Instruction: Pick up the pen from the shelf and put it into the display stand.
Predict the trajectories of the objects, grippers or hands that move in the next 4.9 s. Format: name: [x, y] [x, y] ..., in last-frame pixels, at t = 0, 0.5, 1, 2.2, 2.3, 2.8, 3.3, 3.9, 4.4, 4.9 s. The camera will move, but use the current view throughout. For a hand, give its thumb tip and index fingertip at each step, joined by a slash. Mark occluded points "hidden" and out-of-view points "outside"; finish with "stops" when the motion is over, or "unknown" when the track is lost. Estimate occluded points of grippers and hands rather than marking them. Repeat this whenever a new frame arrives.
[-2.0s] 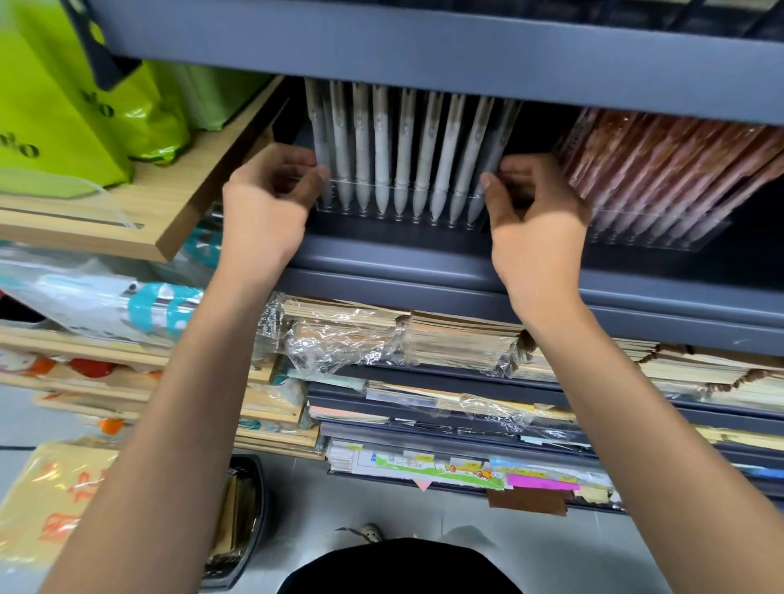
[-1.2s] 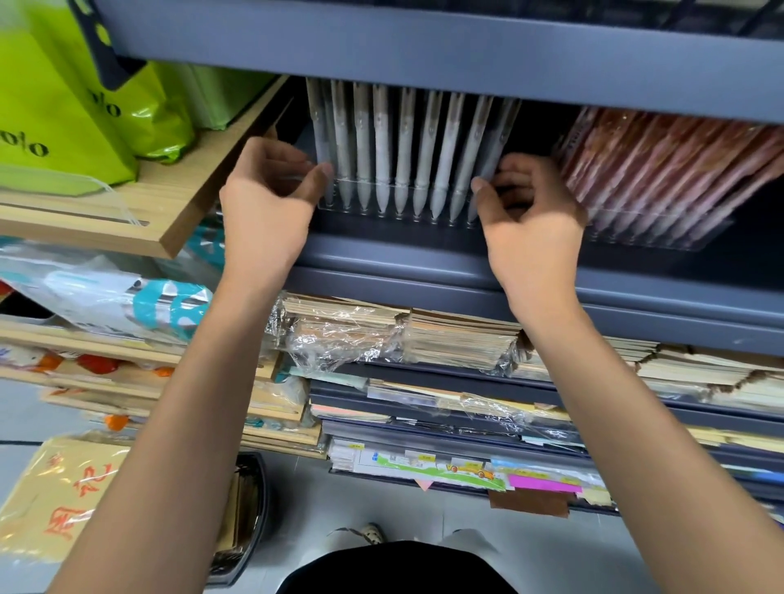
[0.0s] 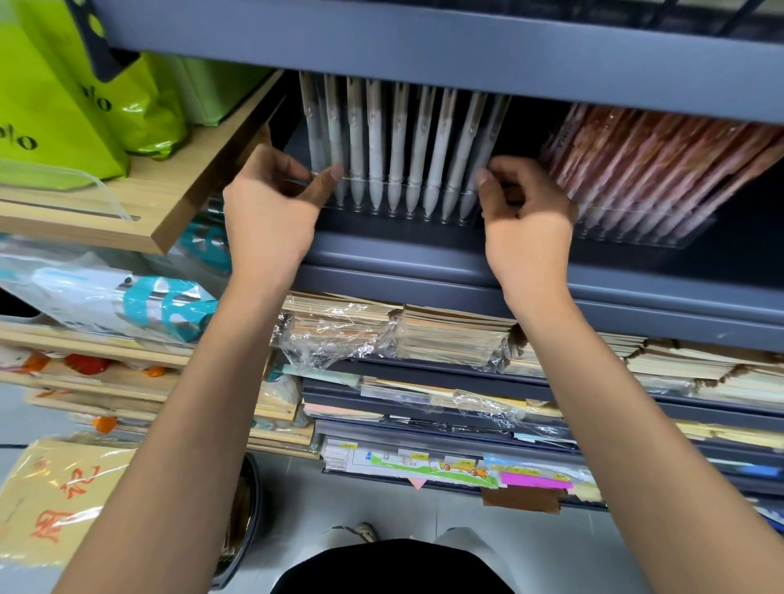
left hand: [336, 162]/[303, 179] [341, 200]/[322, 200] [550, 207]/[523, 182] [549, 191]/[532, 188] [550, 192]/[533, 188] [562, 199]/[537, 197] [568, 197]/[560, 194] [567, 200]/[565, 199] [572, 194]/[562, 187] [578, 188]/[562, 194]
right hand: [487, 172]/[485, 169] [534, 196]/[527, 174] [763, 228]/[773, 204] [716, 203]/[716, 199] [719, 203]/[709, 200] [727, 199]/[733, 196] [717, 210]/[708, 212] [723, 207]/[711, 217] [730, 206]/[715, 216] [733, 203]/[716, 214]

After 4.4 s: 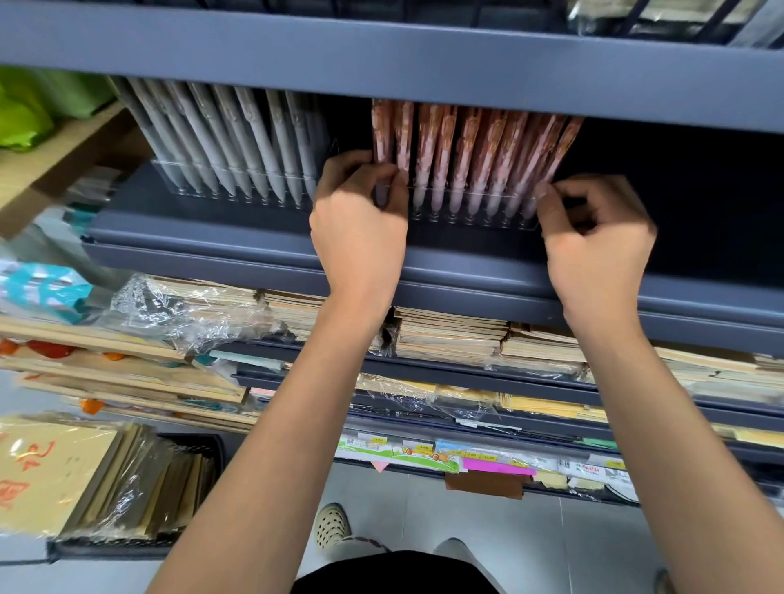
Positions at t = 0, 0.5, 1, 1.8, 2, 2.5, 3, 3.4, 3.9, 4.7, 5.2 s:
left hand: [395, 177]/[394, 170] [400, 171]/[392, 178] [422, 177]/[413, 175] [415, 173]/[413, 172] [410, 176]/[411, 172] [413, 179]/[414, 175] [417, 179]/[414, 182] [433, 181]/[429, 182] [433, 187]/[426, 185] [436, 186]/[424, 188] [505, 179]/[497, 171]
right hand: [547, 187]/[546, 196] [548, 183]/[546, 195] [550, 181]/[547, 195] [551, 182]/[545, 197] [551, 182]/[548, 197] [553, 182]/[548, 198] [558, 181]/[552, 198] [557, 183]/[551, 200] [502, 211]/[499, 184] [508, 213]/[500, 178] [557, 181]/[568, 180]

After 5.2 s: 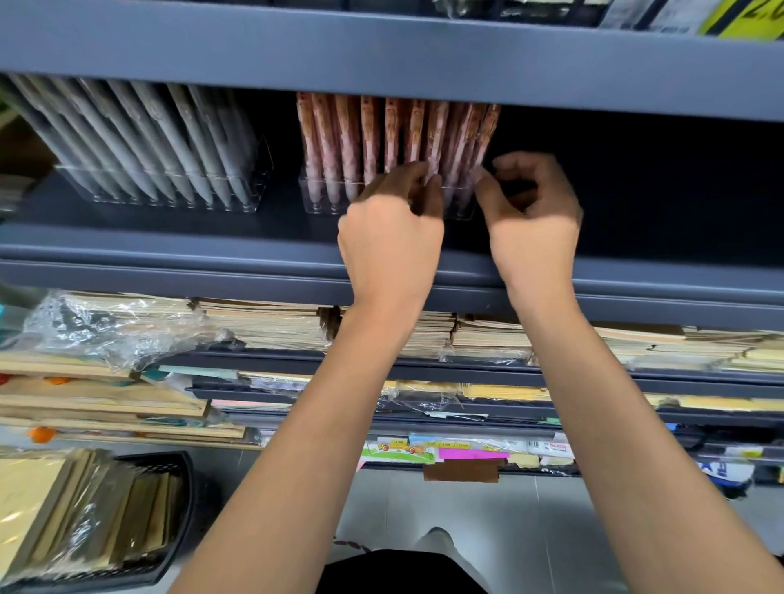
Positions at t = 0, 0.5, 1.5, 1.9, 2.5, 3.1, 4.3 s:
left hand: [431, 171]/[424, 162] [432, 164]/[428, 168] [434, 161]/[428, 172] [456, 166]/[453, 175] [455, 165]/[450, 184] [370, 171]/[365, 172] [364, 175]/[362, 174]
right hand: [483, 170]/[495, 169] [477, 177]/[480, 175] [476, 177]/[477, 175] stops

